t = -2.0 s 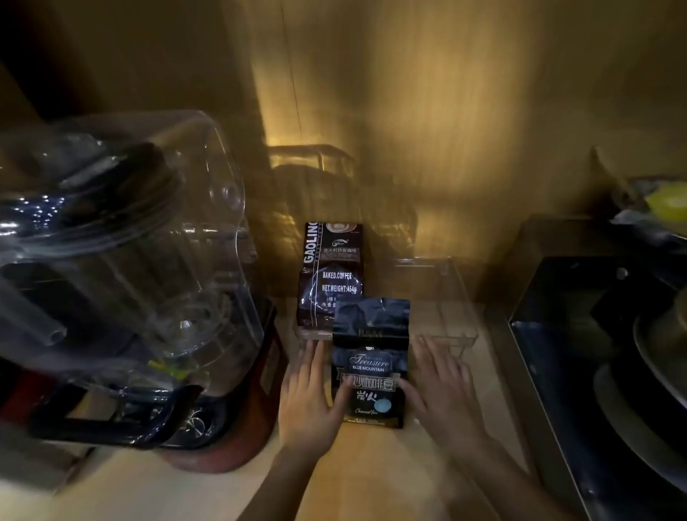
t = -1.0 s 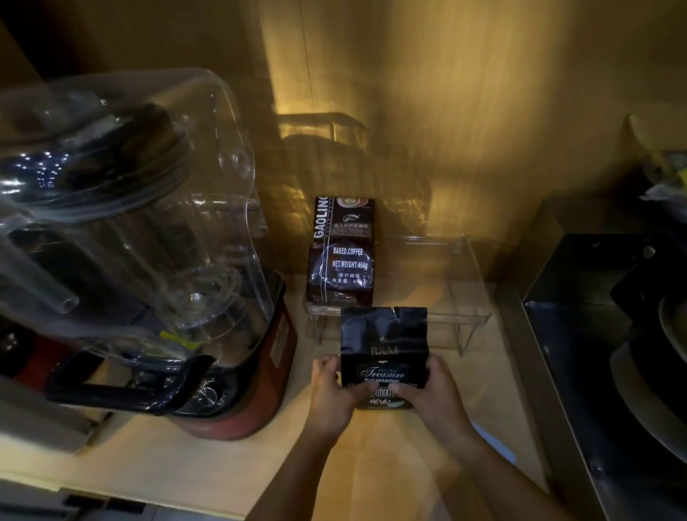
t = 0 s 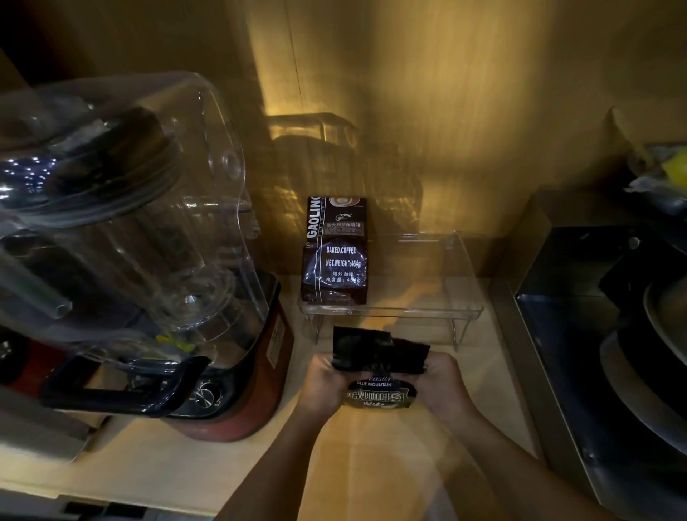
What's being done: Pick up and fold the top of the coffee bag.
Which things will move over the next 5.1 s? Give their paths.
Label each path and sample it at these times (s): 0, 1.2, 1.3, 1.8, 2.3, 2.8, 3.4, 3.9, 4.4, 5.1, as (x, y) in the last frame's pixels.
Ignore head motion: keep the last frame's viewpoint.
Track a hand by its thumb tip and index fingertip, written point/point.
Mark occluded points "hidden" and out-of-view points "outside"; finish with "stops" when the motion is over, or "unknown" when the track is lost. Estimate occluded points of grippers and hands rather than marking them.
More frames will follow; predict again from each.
black Treasure coffee bag: (380, 368) (374, 359) (374, 358) (373, 361) (367, 348) (371, 352) (372, 351) (374, 348) (379, 348) (373, 345)
left hand: (369, 373)/(372, 364) (372, 346)/(367, 329) (368, 344)/(362, 334) (357, 331)/(360, 321) (356, 305)/(362, 297) (364, 352)/(361, 329) (370, 346)/(359, 313) (390, 301)/(388, 296) (390, 300)/(387, 302) (390, 292)/(376, 273)
right hand: (390, 375)/(386, 357) (380, 343)/(382, 337) (384, 342)/(388, 347) (395, 335)/(392, 327) (386, 304)/(386, 298) (370, 313)/(372, 308) (369, 312)/(372, 305) (373, 303)/(399, 284) (388, 341)/(393, 321) (370, 340)/(381, 316)

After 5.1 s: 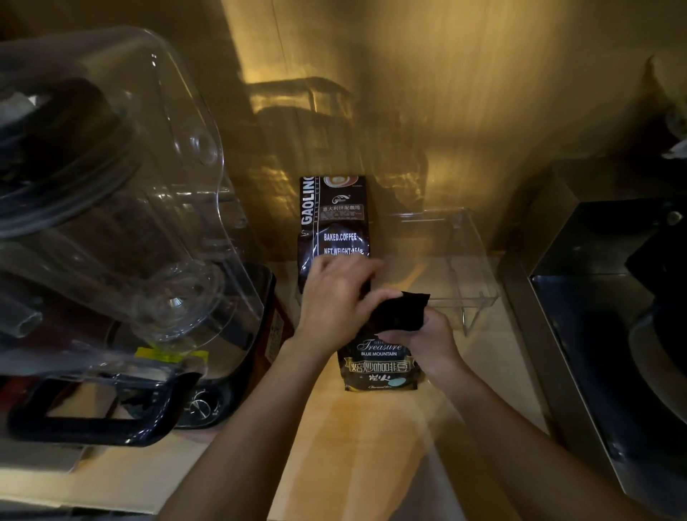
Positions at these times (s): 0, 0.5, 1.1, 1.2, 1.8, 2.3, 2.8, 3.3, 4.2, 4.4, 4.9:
black Treasure coffee bag: (381, 343) (381, 340) (383, 335) (384, 332) (378, 334) (381, 336) (381, 338) (382, 361) stops
left hand: (399, 286)/(382, 264) (367, 340)/(355, 309) (355, 331)/(335, 315) (350, 327)/(330, 313) (369, 333)/(371, 311) (364, 332)/(364, 310) (355, 328)/(360, 314) (358, 332)/(359, 337) (391, 320)/(395, 313) (391, 323)/(394, 326) (378, 331)/(386, 328)
right hand: (376, 335)/(387, 309) (381, 336)/(388, 311) (401, 324)/(401, 313) (402, 321)/(406, 312) (398, 330)/(397, 308) (394, 332)/(388, 310) (399, 326)/(399, 313) (399, 326)/(399, 331) (401, 323)/(405, 325) (399, 328)/(408, 333) (413, 327)/(411, 332)

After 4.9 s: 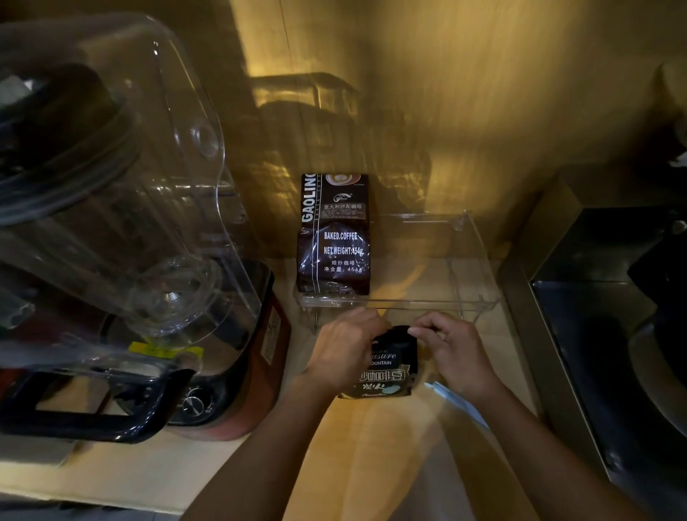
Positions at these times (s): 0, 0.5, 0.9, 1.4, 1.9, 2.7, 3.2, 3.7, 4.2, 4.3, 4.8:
left hand: (376, 332)/(384, 330) (372, 329)/(373, 333) (376, 322)/(374, 326) (358, 324)/(354, 330) (334, 323)/(337, 323) (327, 332)/(334, 336) (334, 324)/(340, 327) (373, 334)/(376, 328) (360, 337)/(365, 332) (347, 338)/(353, 331) (341, 321)/(326, 328)
right hand: (411, 329)/(410, 334) (392, 324)/(393, 330) (395, 327)/(390, 326) (392, 319)/(399, 330) (394, 318)/(390, 316) (384, 325)/(383, 326) (424, 315)/(430, 314) (405, 323)/(403, 326) (417, 324)/(420, 329) (416, 324)/(417, 329) (415, 320)/(414, 323)

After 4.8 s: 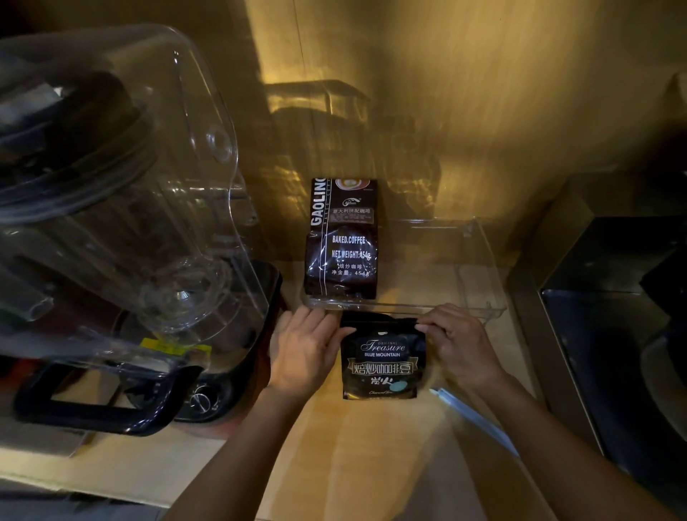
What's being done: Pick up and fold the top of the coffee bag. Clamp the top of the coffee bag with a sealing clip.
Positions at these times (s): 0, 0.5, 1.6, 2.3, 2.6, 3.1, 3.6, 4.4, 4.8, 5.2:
black Treasure coffee bag: (381, 359) (393, 364) (393, 368) (388, 367) (381, 365) (378, 363) (380, 367) (385, 369) (383, 368) (393, 367)
light blue sealing clip: (476, 420) (476, 420) (468, 355) (435, 343) (439, 340) (453, 326) (438, 338) (423, 334) (420, 332) (409, 332)
left hand: (347, 324)/(332, 331) (397, 331)/(402, 326) (428, 347)/(410, 328) (404, 322)/(403, 329) (396, 315)/(400, 324) (376, 325)/(391, 324) (386, 328)/(393, 326) (403, 330)/(402, 324) (393, 319)/(397, 323) (392, 325)/(397, 328)
right hand: (421, 325)/(420, 328) (430, 331)/(428, 323) (464, 358)/(465, 356) (438, 348)/(440, 344) (430, 346)/(434, 340) (456, 345)/(455, 333) (443, 348)/(439, 321) (420, 340)/(419, 322) (433, 337)/(432, 330) (414, 337)/(414, 328)

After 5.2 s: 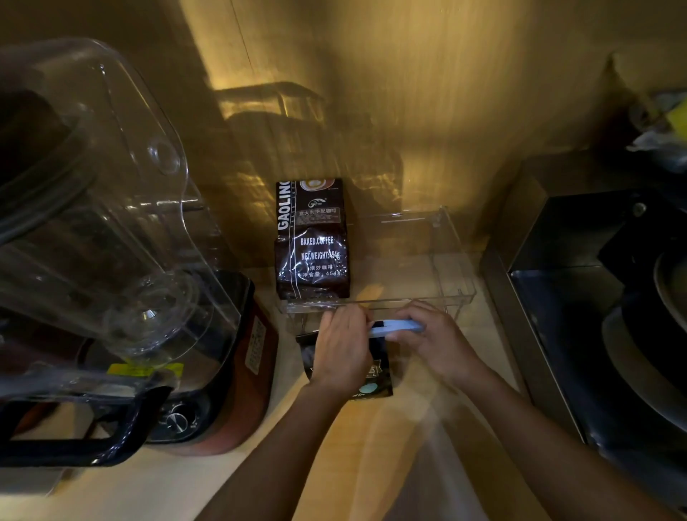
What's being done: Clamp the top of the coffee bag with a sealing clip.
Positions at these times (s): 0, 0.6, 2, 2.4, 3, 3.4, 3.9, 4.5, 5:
black Treasure coffee bag: (370, 363) (367, 367) (356, 367) (357, 368) (354, 369) (358, 368) (367, 371) (376, 372) (377, 372)
light blue sealing clip: (379, 328) (349, 331) (356, 335) (359, 336) (352, 339) (359, 338) (367, 341) (381, 341) (381, 340)
left hand: (367, 322)/(371, 325) (370, 330)/(370, 328) (356, 334)/(348, 313) (352, 333)/(346, 321) (341, 337)/(334, 324) (343, 337)/(338, 324) (358, 343)/(351, 327) (362, 346)/(355, 335) (351, 342)/(347, 335)
right hand: (389, 332)/(389, 323) (377, 335)/(377, 328) (379, 336)/(379, 327) (377, 337)/(374, 329) (373, 342)/(373, 333) (373, 335)/(373, 325) (381, 342)/(384, 335) (374, 343)/(372, 326) (362, 342)/(363, 327)

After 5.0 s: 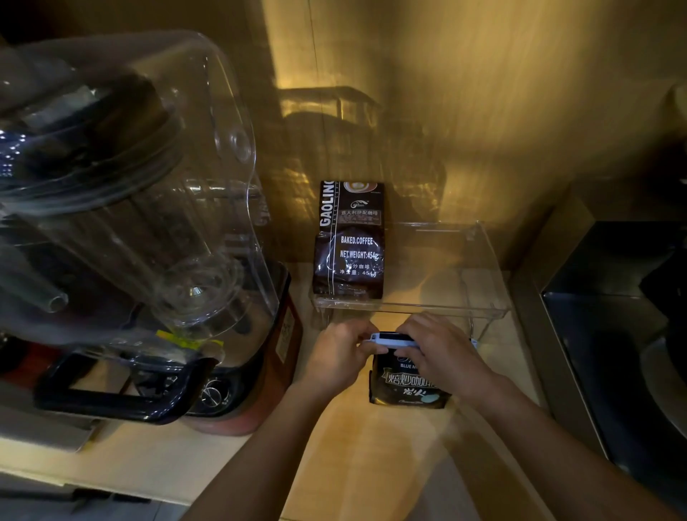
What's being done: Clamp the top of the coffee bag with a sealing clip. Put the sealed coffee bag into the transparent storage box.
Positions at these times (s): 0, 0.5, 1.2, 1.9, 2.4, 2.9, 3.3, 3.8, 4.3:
black Treasure coffee bag: (406, 374) (408, 376) (410, 375) (416, 364) (414, 361) (457, 259) (456, 240) (443, 211) (437, 203)
light blue sealing clip: (412, 343) (421, 342) (423, 342) (417, 333) (411, 327) (461, 208) (457, 203) (442, 177) (436, 171)
left hand: (382, 341)/(379, 334) (379, 338)/(377, 339) (388, 340)/(384, 329) (398, 353)/(391, 329) (405, 405)/(389, 357) (439, 307)/(415, 260) (435, 265)/(419, 229) (432, 215)/(407, 196) (424, 204)/(395, 191)
right hand: (394, 342)/(394, 328) (398, 346)/(401, 343) (396, 338)/(402, 334) (435, 362)/(445, 326) (423, 408)/(421, 358) (464, 312)/(459, 255) (457, 282)/(466, 240) (440, 246)/(453, 215) (447, 237)/(454, 230)

